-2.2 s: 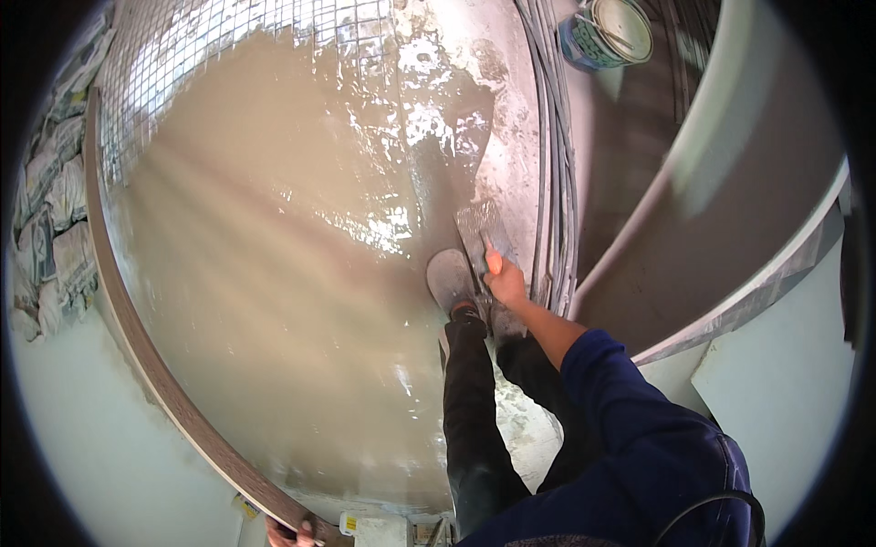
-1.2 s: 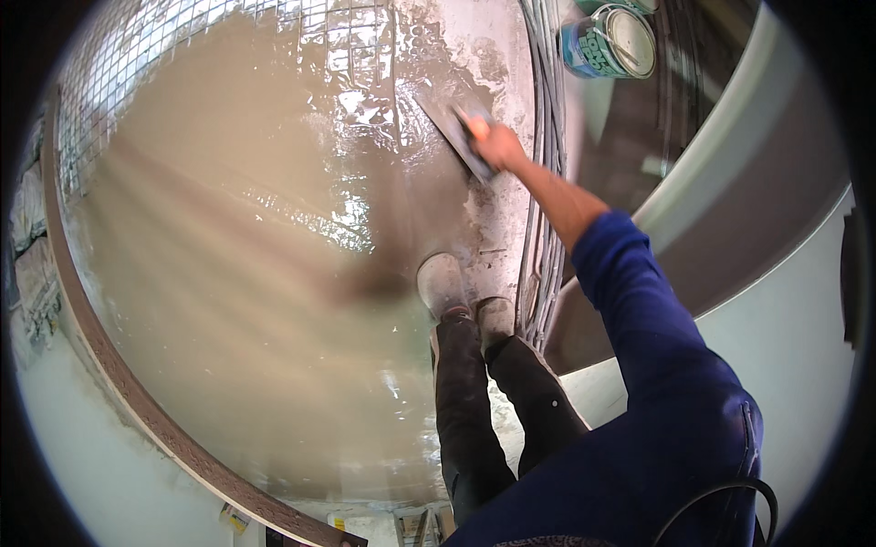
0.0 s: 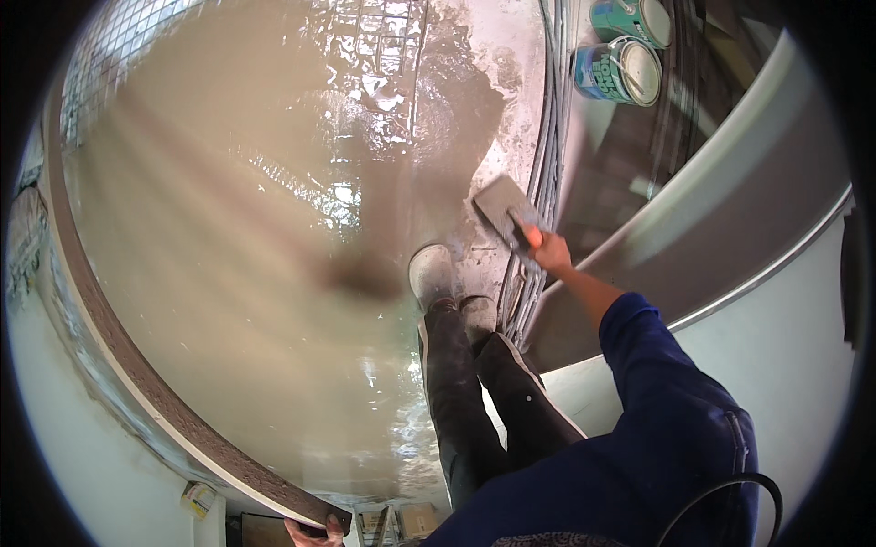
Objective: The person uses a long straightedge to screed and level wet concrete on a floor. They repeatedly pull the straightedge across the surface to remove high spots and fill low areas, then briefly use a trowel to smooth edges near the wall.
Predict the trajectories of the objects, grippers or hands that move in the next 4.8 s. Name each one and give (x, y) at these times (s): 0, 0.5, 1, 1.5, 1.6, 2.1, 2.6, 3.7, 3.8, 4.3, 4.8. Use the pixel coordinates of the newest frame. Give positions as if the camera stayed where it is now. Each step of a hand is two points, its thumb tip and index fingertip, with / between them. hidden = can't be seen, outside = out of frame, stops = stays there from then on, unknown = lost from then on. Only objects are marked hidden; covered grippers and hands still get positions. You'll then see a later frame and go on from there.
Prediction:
long straightedge screed board: (101, 317) (100, 311) (110, 316) (128, 330) (120, 316) (158, 399) (190, 392) hidden hidden hidden hidden
orange-handled steel trowel: (513, 219) (456, 148) (453, 100) (456, 126) (431, 46) (494, 254) (489, 286) (490, 300) stops
left hand: (335, 517)/(299, 504) (335, 512)/(292, 497) (333, 507)/(294, 495) (339, 498)/(308, 497) (342, 498)/(309, 499) (319, 497)/(291, 470) (360, 432)/(335, 431) (329, 504)/(285, 466) (308, 484)/(255, 430) (88, 259)/(155, 209) (555, 327)/(461, 221)
right hand: (527, 244)/(533, 232) (475, 184)/(481, 173) (481, 131)/(489, 128) (466, 140)/(478, 138) (445, 83)/(449, 84) (495, 290)/(501, 282) (493, 309)/(504, 288) (409, 417)/(405, 306) (435, 370)/(441, 227) outside/(497, 494) (650, 506)/(686, 479)

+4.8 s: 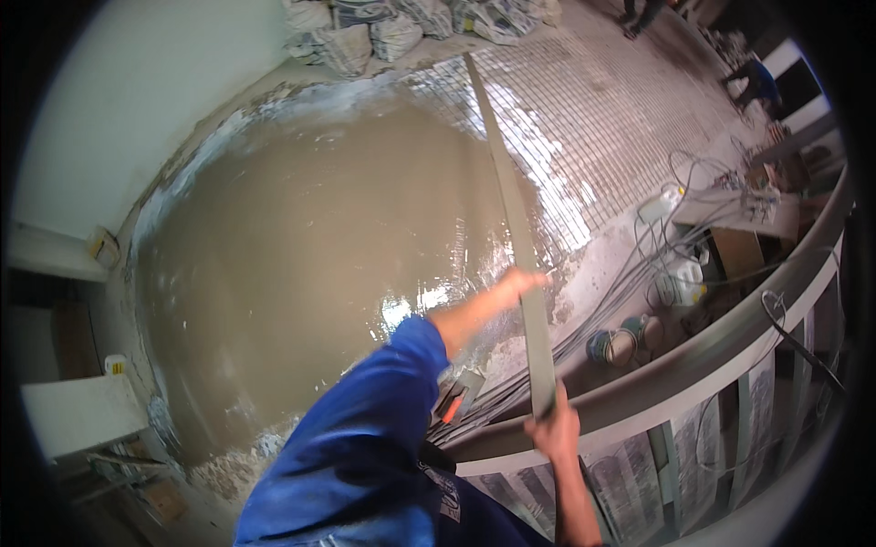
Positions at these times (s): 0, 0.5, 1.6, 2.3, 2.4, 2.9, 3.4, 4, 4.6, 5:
long straightedge screed board: (513, 205) (426, 287) (189, 416) (219, 385) (226, 375) (245, 357) (249, 360) (238, 343) (234, 336) (229, 333)
left hand: (550, 280)/(541, 278) (500, 490)/(486, 469) (280, 521)/(276, 508) (272, 455)/(262, 441) (272, 442)/(263, 428) (277, 400)/(271, 392) (275, 380)/(272, 368) (270, 374)/(266, 368) (262, 358)/(257, 353) (255, 352)/(251, 348)
right hand: (530, 423)/(557, 380) outside outside (290, 507)/(295, 503) (287, 492)/(292, 488) (281, 450)/(286, 448) (279, 432)/(284, 431) (279, 425)/(284, 422) (272, 411)/(276, 409) (265, 405)/(270, 402)

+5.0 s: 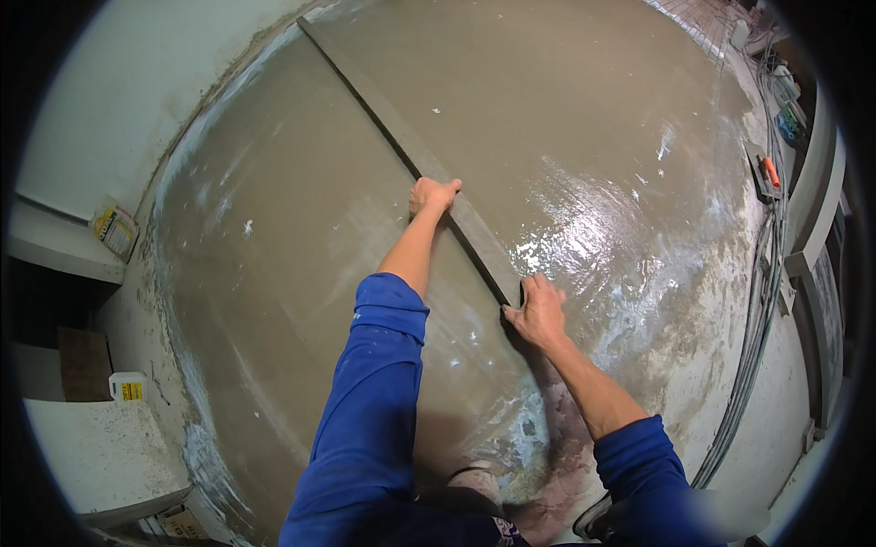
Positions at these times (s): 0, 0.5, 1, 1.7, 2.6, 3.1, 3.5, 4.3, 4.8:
long straightedge screed board: (400, 130) (376, 139) (337, 160) (323, 176) (308, 204) (300, 217) (296, 233) (351, 171) (373, 233)
left hand: (457, 185)/(436, 193) (434, 183)/(410, 192) (395, 198)/(376, 206) (385, 222)/(365, 232) (377, 251)/(355, 261) (372, 269)/(350, 280) (368, 275)/(353, 286) (485, 223)/(471, 246) (542, 301)/(514, 319)
right hand: (508, 311)/(523, 294) (490, 304)/(503, 284) (461, 311)/(474, 290) (449, 338)/(461, 317) (447, 370)/(458, 348) (443, 388)/(453, 366) (445, 395)/(453, 373) (604, 356)/(608, 317) (635, 397)/(635, 366)

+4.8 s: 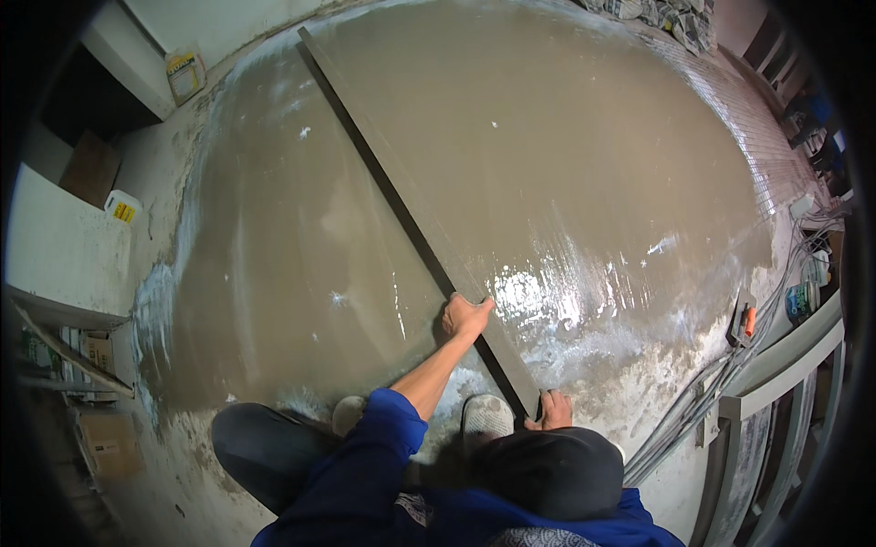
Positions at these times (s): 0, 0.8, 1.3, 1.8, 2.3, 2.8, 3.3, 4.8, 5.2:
long straightedge screed board: (397, 185) (401, 185) (393, 146) (398, 123) (401, 118) (414, 113) (425, 110) (480, 107) (483, 100)
left hand: (491, 301)/(464, 305) (498, 308)/(447, 284) (468, 240)/(421, 218) (452, 201)/(409, 181) (456, 197)/(415, 175) (467, 194)/(425, 173) (476, 193)/(434, 170) (514, 213)/(481, 173) (507, 196)/(478, 155)
right hand: (528, 424)/(540, 397) (512, 387)/(525, 365) (485, 320)/(499, 301) (460, 277)/(475, 258) (463, 272)/(479, 253) (468, 267)/(485, 251) (475, 270)/(490, 253) (498, 273)/(518, 261) (491, 252)/(511, 240)

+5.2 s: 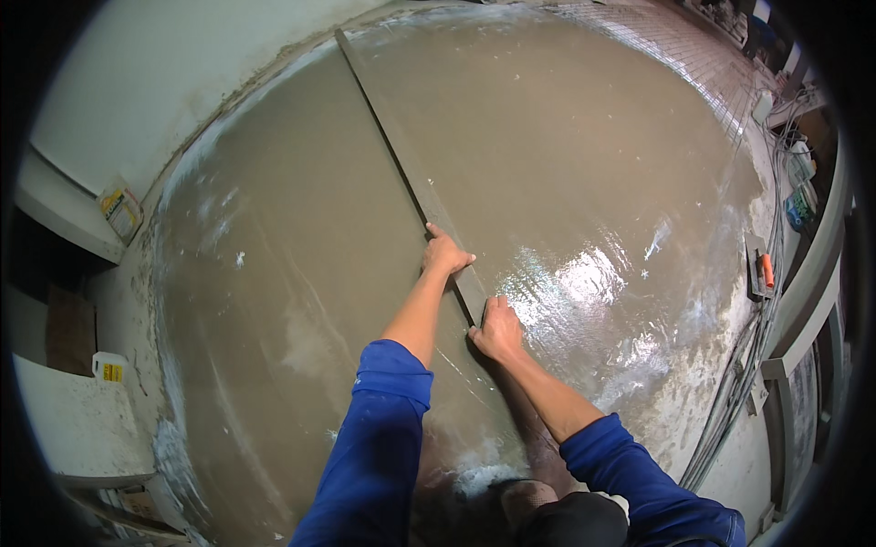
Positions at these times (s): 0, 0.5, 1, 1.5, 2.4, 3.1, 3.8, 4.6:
long straightedge screed board: (404, 161) (415, 170) (430, 168) (446, 183) (431, 175) (422, 180) (394, 181) (360, 201)
left hand: (471, 259)/(423, 224) (484, 284)/(434, 245) (500, 293)/(452, 250) (509, 332)/(468, 286) (290, 530)/(266, 519) (288, 524)/(265, 511) (288, 528)/(267, 516) (290, 530)/(269, 518)
right hand: (475, 333)/(492, 310) (482, 360)/(500, 337) (495, 365)/(513, 344) (509, 395)/(529, 374) (496, 358)/(511, 335) (478, 353)/(493, 330) (456, 352)/(469, 328) (436, 371)/(448, 346)

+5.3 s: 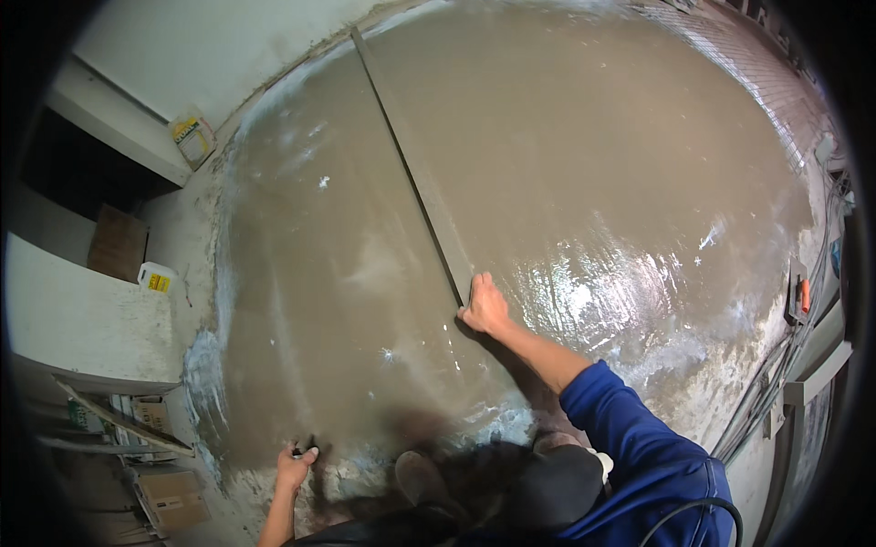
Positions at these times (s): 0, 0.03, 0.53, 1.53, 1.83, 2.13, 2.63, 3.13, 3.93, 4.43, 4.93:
long straightedge screed board: (412, 157) (408, 154) (370, 152) (351, 181) (347, 200) (326, 200) (315, 215) (304, 220) (304, 231) (306, 246) (320, 269)
left hand: (314, 451)/(295, 439) (314, 451)/(295, 438) (314, 456)/(297, 447) (310, 458)/(294, 447) (311, 454)/(296, 445) (309, 460)/(294, 449) (314, 482)/(299, 471) (313, 493)/(298, 483) (313, 489)/(297, 478) (312, 487)/(293, 475) (312, 483)/(291, 471)
right hand: (464, 312)/(479, 290) (460, 306)/(474, 284) (418, 286)/(430, 264) (414, 325)/(422, 302) (426, 355)/(435, 333) (403, 321)/(409, 300) (397, 337)/(401, 313) (390, 330)/(395, 306) (396, 347)/(399, 324) (407, 368)/(410, 344) (448, 399)/(451, 375)

